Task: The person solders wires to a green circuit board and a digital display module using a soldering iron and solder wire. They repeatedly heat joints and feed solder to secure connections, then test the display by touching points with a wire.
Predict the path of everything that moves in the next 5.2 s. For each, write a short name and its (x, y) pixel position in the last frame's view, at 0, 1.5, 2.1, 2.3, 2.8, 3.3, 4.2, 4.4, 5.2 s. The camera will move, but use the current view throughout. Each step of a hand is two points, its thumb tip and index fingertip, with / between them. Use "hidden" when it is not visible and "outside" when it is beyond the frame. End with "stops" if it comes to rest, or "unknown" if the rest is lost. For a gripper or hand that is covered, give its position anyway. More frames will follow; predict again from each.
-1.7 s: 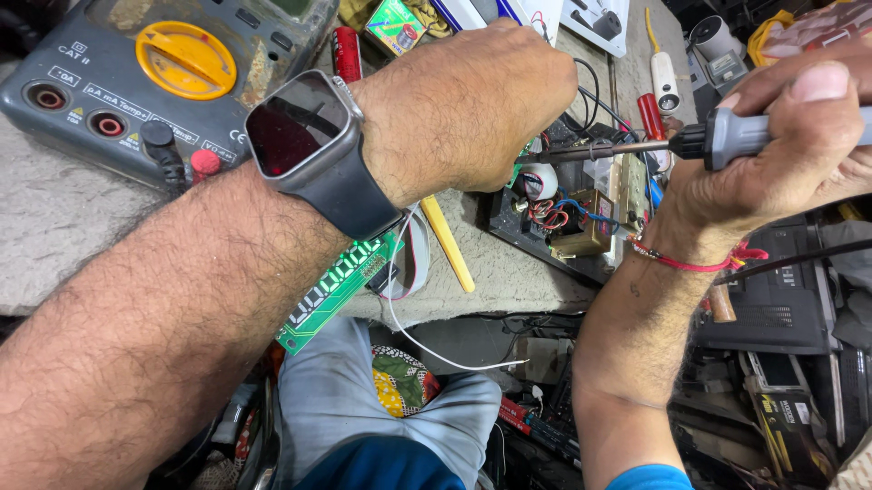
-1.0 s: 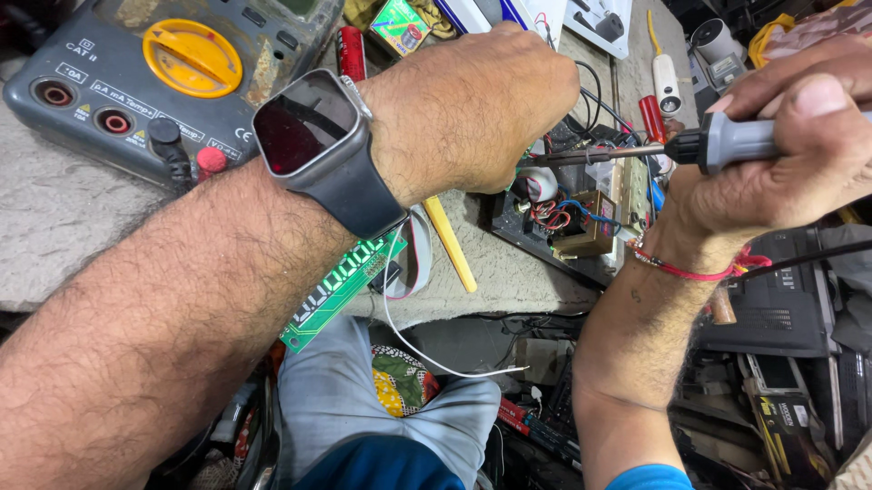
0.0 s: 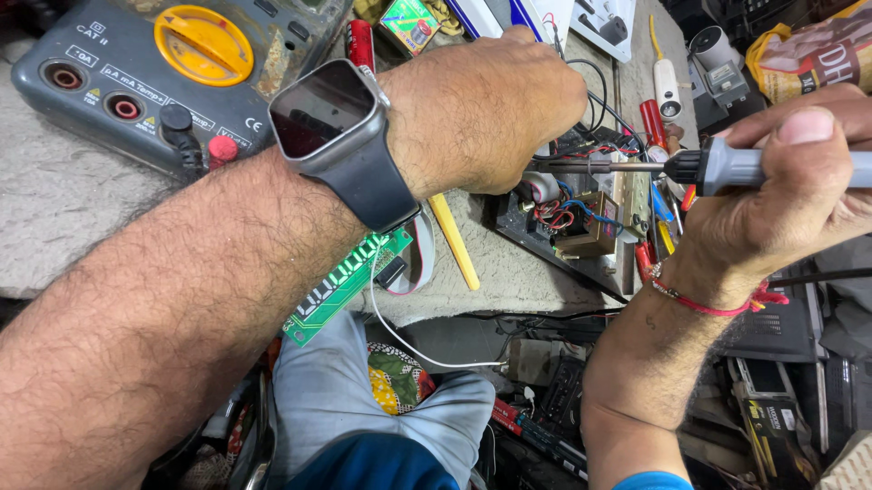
grey soldering iron: (700, 166) (714, 145) (695, 150) (730, 153) (867, 296) (811, 369) (782, 351) (712, 290) (679, 290)
green circuit board: hidden (516, 185) (520, 174) (522, 169) (526, 159) (525, 155) (509, 164) (485, 167) (492, 163)
thin white wire: (376, 310) (372, 312) (376, 308) (374, 311) (360, 293) (379, 215) hidden hidden hidden
left hand: (499, 143)/(522, 124) (504, 137)/(528, 121) (502, 149)/(535, 122) (498, 148)/(529, 126) (501, 143)/(509, 123) (525, 118)/(518, 118) (499, 127)/(499, 124) (493, 106)/(511, 88) (528, 62)/(546, 54)
right hand: (815, 117)/(770, 154) (841, 83)/(784, 134) (823, 89)/(769, 137) (860, 135)/(798, 160) outside/(848, 350) (840, 429)/(796, 380) (811, 412)/(772, 368) (784, 392)/(743, 351) (771, 372)/(725, 334)

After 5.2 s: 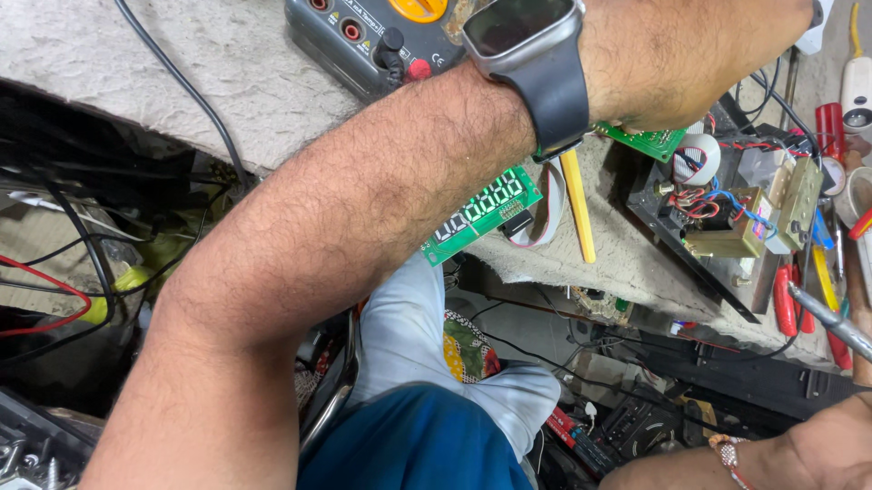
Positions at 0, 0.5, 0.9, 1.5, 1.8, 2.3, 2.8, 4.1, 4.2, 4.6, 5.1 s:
grey soldering iron: (838, 327) (838, 401) (834, 386) (823, 388) (827, 388) (851, 407) (848, 398) outside outside outside outside
green circuit board: (646, 136) (648, 138) (644, 140) (646, 143) (646, 144) (646, 146) (654, 149) (687, 145) (687, 146) (692, 150) (716, 131)
thin white wire: hidden (472, 224) (472, 225) (474, 223) (475, 225) (469, 230) (474, 227) (462, 210) (462, 211) (453, 222) (459, 239)
left hand: (722, 28)/(750, 18) (719, 40)/(754, 28) (725, 44)/(757, 31) (709, 58)/(746, 39) (705, 62)/(751, 41) (713, 69)/(745, 48) (698, 82)/(733, 60) (690, 107)/(704, 78) (696, 108)/(706, 79) (699, 99)/(704, 85) (694, 110)/(701, 82)
right hand: outside outside/(846, 381) outside/(843, 379) outside/(844, 384) outside/(850, 387) outside/(868, 401) outside outside outside outside outside

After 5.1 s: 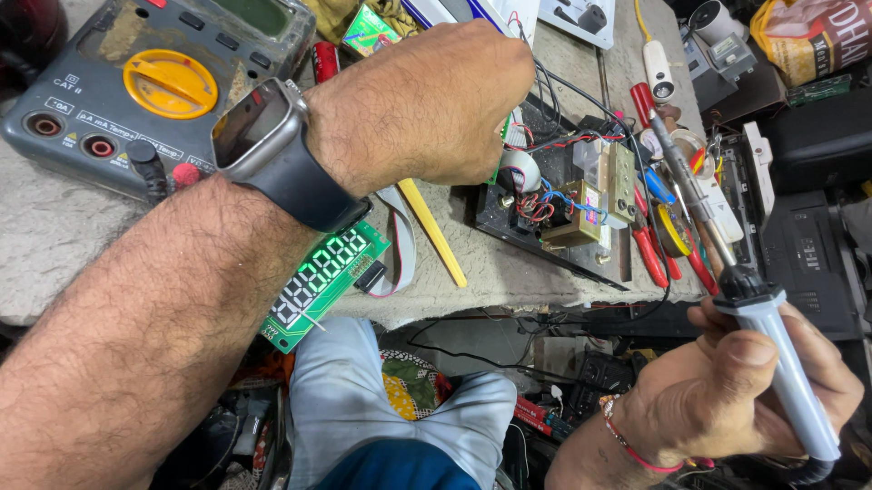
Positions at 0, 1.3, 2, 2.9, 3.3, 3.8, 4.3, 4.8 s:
grey soldering iron: (745, 290) (630, 267) (624, 260) (649, 206) (654, 205) (664, 220) (648, 219) (645, 206)
green circuit board: (501, 147) (499, 154) (501, 146) (492, 173) stops
right hand: (752, 340)/(790, 337) (686, 284)/(685, 300) (672, 278)/(676, 291) (713, 207)/(722, 226) (727, 198)/(730, 236) (736, 233)/(742, 253) (709, 231)/(728, 250) (697, 227)/(738, 214)

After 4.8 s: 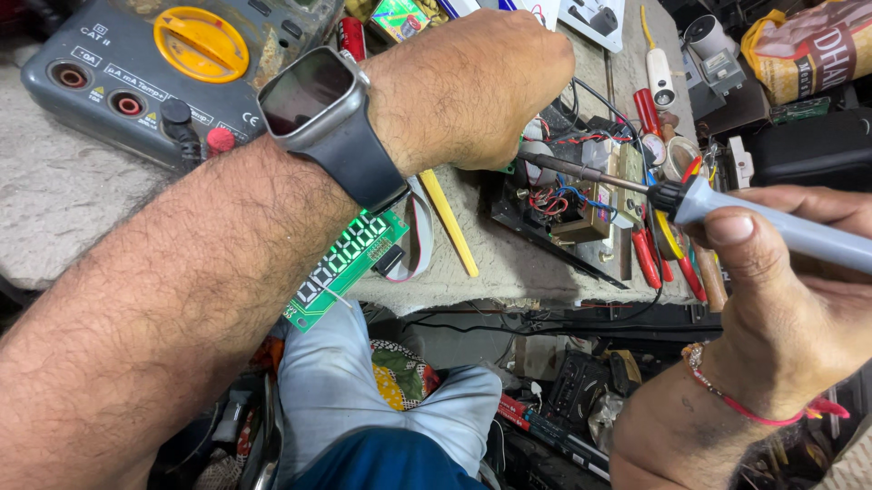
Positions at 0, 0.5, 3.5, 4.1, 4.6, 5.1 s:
grey soldering iron: (679, 199) (685, 184) (657, 310) stops
green circuit board: (510, 166) (514, 165) (447, 82) stops
green digital display module: (342, 263) (342, 263) (342, 263) (342, 263) (286, 210) (285, 225)
thin white wire: (328, 291) (332, 289) hidden (246, 231) (469, 278) (400, 212)
right hand: (725, 223)/(762, 213) (725, 217)/(780, 199) (447, 333)/(458, 322) (348, 313)/(349, 302) (567, 319)/(589, 295) (396, 267)/(391, 258)

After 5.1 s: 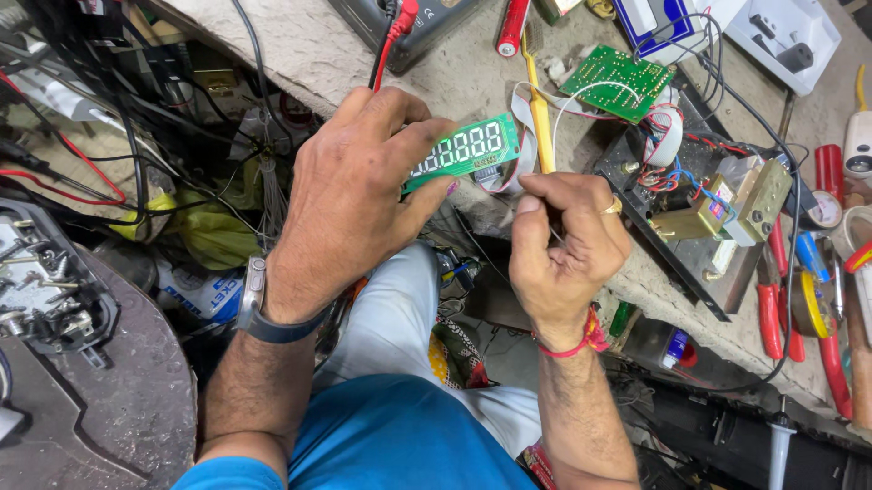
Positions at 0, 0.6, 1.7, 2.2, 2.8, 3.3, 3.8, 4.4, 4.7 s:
right hand: (531, 193)/(534, 179) (513, 186)/(528, 170) (506, 177)/(517, 176) (506, 174)/(517, 174) (504, 176)/(516, 176) (507, 178)/(520, 177) (512, 171)/(525, 173) (503, 173)/(516, 175) (502, 173)/(515, 175)

